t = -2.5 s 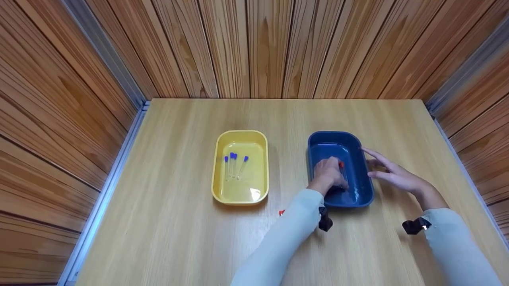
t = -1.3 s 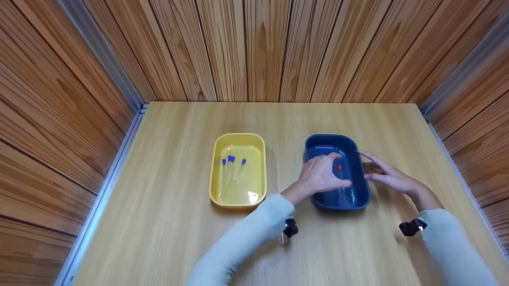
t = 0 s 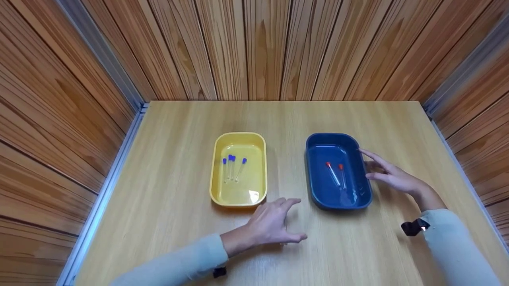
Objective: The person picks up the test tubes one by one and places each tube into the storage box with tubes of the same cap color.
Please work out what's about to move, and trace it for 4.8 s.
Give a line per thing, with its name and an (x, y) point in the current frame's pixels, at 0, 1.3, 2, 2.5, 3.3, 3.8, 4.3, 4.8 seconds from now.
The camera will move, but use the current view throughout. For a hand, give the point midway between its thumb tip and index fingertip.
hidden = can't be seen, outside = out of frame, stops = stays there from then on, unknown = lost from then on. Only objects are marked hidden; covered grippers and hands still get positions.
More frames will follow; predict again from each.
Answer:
clear test tube with red cap: hidden (285, 228) (289, 219) (298, 197) (317, 176) (334, 172) (339, 169) (343, 161)
left hand: (308, 217) (294, 228) (297, 220) (306, 197) (325, 175) (341, 170) (346, 168) (350, 160)

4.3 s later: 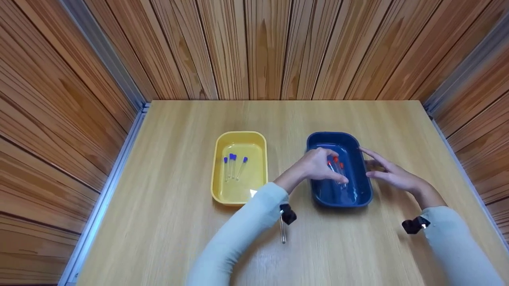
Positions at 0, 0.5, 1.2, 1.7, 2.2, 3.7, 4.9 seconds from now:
left hand: (347, 166) (350, 159) (349, 164) (348, 169) (347, 169) (350, 161) (336, 189)

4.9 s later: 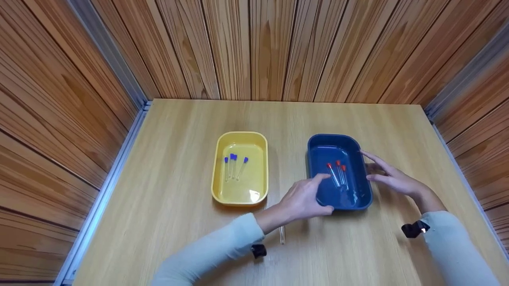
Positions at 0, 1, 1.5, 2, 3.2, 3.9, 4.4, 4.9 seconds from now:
clear test tube with red cap: (282, 232) (282, 232) (282, 232) (282, 226) (290, 220) (310, 198) (324, 183) (334, 171)
left hand: (336, 191) (300, 220) (290, 225) (288, 229) (295, 223) (314, 199) (328, 184) (339, 173)

